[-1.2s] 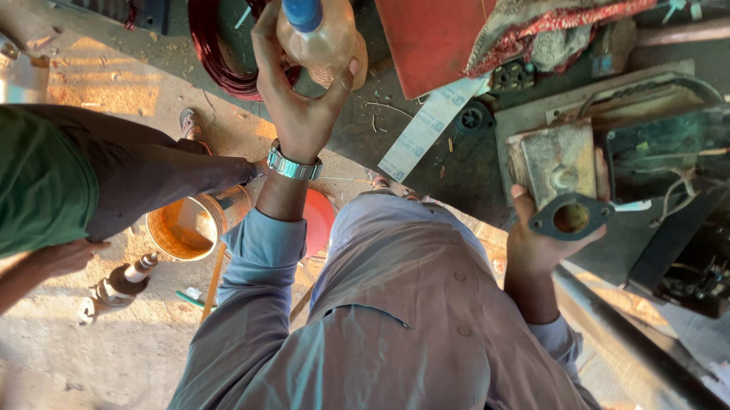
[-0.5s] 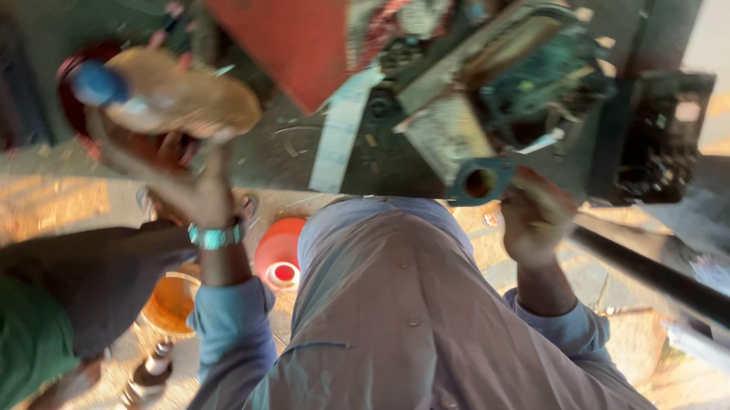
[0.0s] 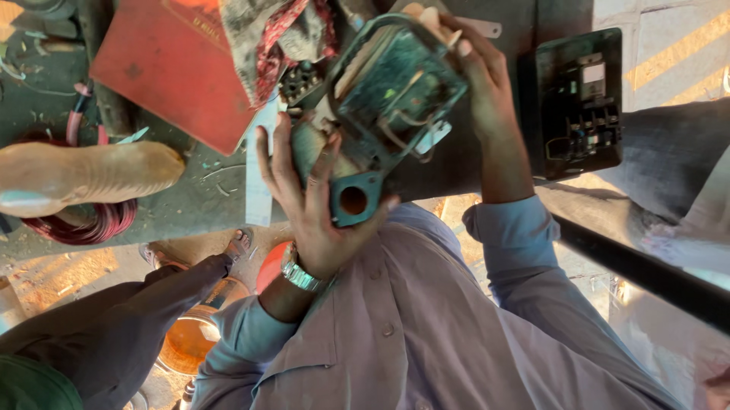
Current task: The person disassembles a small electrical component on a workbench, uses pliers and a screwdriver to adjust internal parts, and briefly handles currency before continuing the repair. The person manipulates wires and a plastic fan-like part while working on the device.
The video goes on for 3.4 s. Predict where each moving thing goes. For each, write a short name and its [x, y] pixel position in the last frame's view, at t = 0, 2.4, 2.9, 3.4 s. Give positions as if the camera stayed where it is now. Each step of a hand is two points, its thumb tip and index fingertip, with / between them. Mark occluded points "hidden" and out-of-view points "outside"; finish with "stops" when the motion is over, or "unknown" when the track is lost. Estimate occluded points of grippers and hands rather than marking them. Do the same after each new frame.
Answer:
electric pump motor with white fan: [371, 108] [340, 82] [343, 83] [338, 101]
left hand: [394, 202]/[330, 146] [288, 85]/[246, 33] [293, 90]/[251, 39] [239, 107]/[211, 89]

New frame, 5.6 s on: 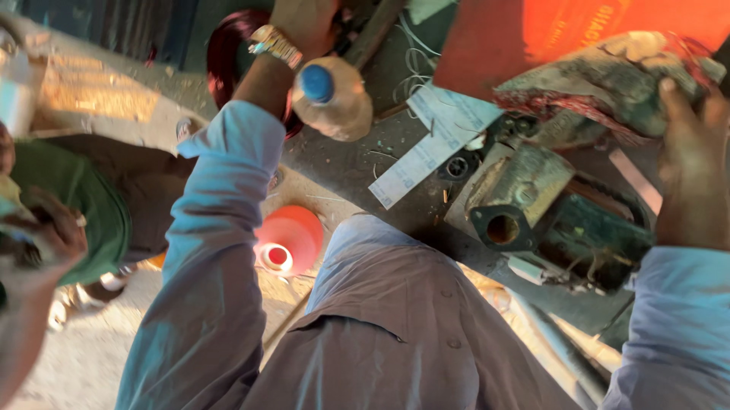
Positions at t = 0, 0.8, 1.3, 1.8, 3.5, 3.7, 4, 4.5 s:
electric pump motor with white fan: [565, 222] [565, 222] [565, 222] [565, 222] [544, 189] [562, 197] [569, 192] [606, 222]
pliers with red and black handles: hidden hidden [710, 327] [640, 322] [538, 300] [530, 301] [544, 298] [597, 317]
red book: [547, 34] [486, 50] hidden hidden hidden hidden hidden hidden
left hand: [336, 22]/[338, 8] outside [499, 304]/[516, 267] [535, 289]/[547, 260] unknown

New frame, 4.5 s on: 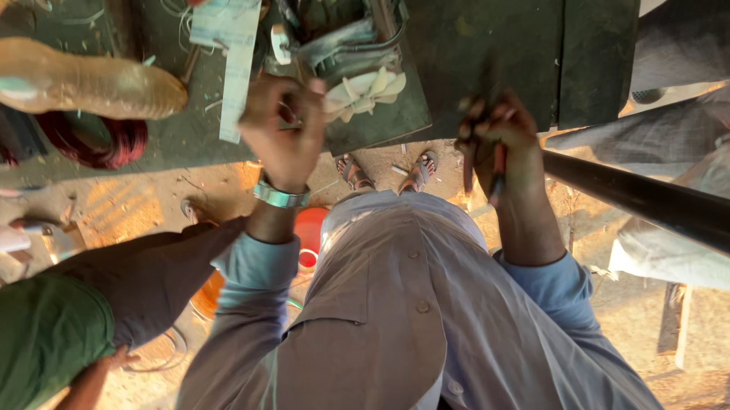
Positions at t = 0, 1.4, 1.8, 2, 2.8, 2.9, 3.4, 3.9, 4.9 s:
electric pump motor with white fan: [340, 40] [347, 64] [351, 65] [347, 68] [354, 72] [357, 74] [401, 90] [366, 92] hidden
pliers with red and black handles: [485, 128] [449, 142] [412, 150] [482, 134] [423, 153] [474, 144] [408, 143] [467, 131] [461, 129]
left hand: [310, 79]/[301, 94] [331, 92]/[341, 104] [331, 95]/[340, 111] [328, 97]/[337, 111] [333, 94]/[335, 117] [334, 94]/[334, 118] [343, 159]/[368, 173] [372, 133]/[359, 159] [346, 116]/[336, 135]
right hand: [471, 140]/[477, 113] [432, 182]/[446, 124] [421, 187]/[425, 129] [449, 173]/[459, 127] [424, 183]/[430, 138] [443, 166]/[451, 138] [429, 173]/[442, 132] [439, 157]/[448, 124] [441, 140]/[439, 125]

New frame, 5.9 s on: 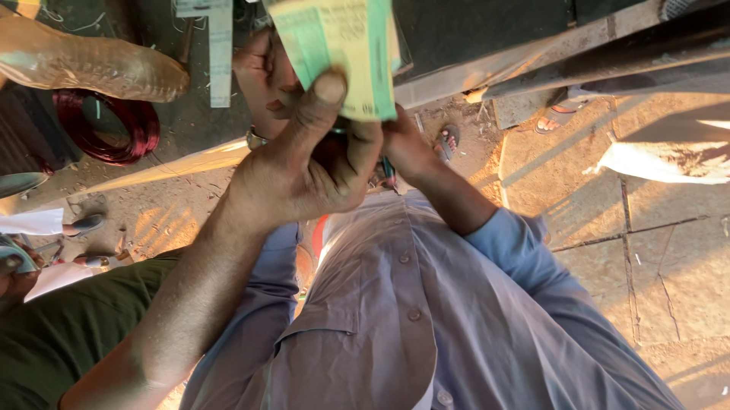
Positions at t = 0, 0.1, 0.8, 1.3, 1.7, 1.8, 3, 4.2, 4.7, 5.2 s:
electric pump motor with white fan: hidden hidden hidden outside outside [190, 1] outside [291, 6] [301, 9] [301, 17]
pliers with red and black handles: [388, 165] [392, 149] [380, 117] [372, 95] [362, 89] [361, 81] [389, 86] [406, 84] [356, 92] [403, 98]
left hand: [360, 115]/[362, 69] [360, 110]/[358, 66] [382, 33]/outside outside outside outside [327, 42]/[319, 39] [287, 51]/[278, 46] stops
right hand: [380, 115]/[374, 93] [376, 120]/[372, 95] [372, 86]/[358, 85] [356, 83]/[353, 70] [352, 96]/[350, 83] [353, 95]/[349, 83] [375, 83]/[366, 62] [388, 77]/[391, 90] [372, 87]/[384, 97] [383, 90]/[400, 102]

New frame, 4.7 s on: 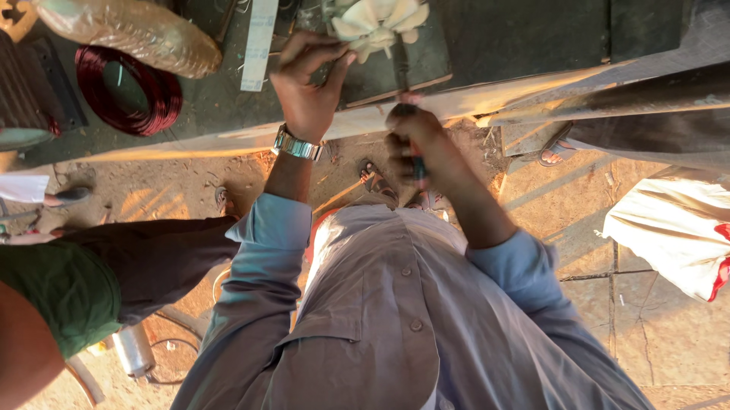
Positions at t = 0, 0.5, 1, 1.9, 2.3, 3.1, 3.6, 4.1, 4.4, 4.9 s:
electric pump motor with white fan: [374, 14] [372, 21] [376, 27] [377, 30] [379, 25] [379, 28] [383, 34] [380, 39] [380, 40] [384, 27]
pliers with red and black handles: [406, 105] [450, 120] [414, 132] [415, 137] [456, 118] [445, 112] [411, 112] [470, 110] [466, 109] [429, 111]
right hand: [423, 104]/[432, 116] [433, 109]/[445, 124] [418, 111]/[419, 121] [409, 118]/[415, 128] [433, 131]/[442, 96] [435, 116]/[427, 128] [418, 124]/[408, 131] [447, 109]/[434, 125] [427, 122]/[423, 129] [415, 130]/[418, 124]

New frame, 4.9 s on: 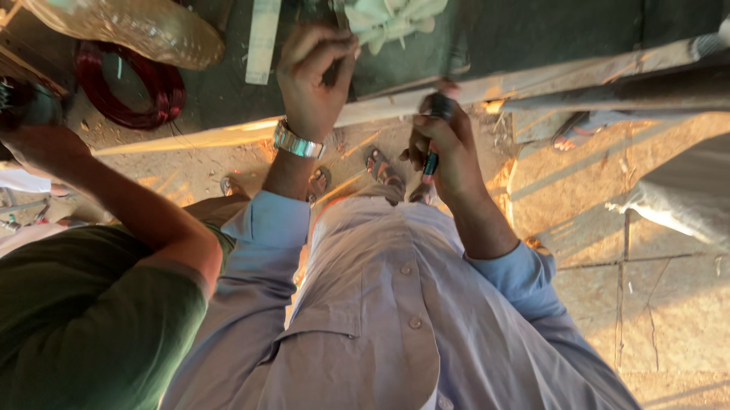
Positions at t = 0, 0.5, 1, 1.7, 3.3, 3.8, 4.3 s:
electric pump motor with white fan: [390, 11] outside outside outside outside outside outside
pliers with red and black handles: [440, 105] [527, 28] outside outside outside stops
left hand: [359, 44]/[352, 41] [366, 44]/[342, 51] [354, 40]/[324, 49] [355, 51]/[330, 56] [363, 44]/[340, 48] [358, 45]/[340, 46] [360, 31]/[338, 40]
right hand: [424, 122]/[427, 115] [496, 37]/outside outside outside outside outside unknown

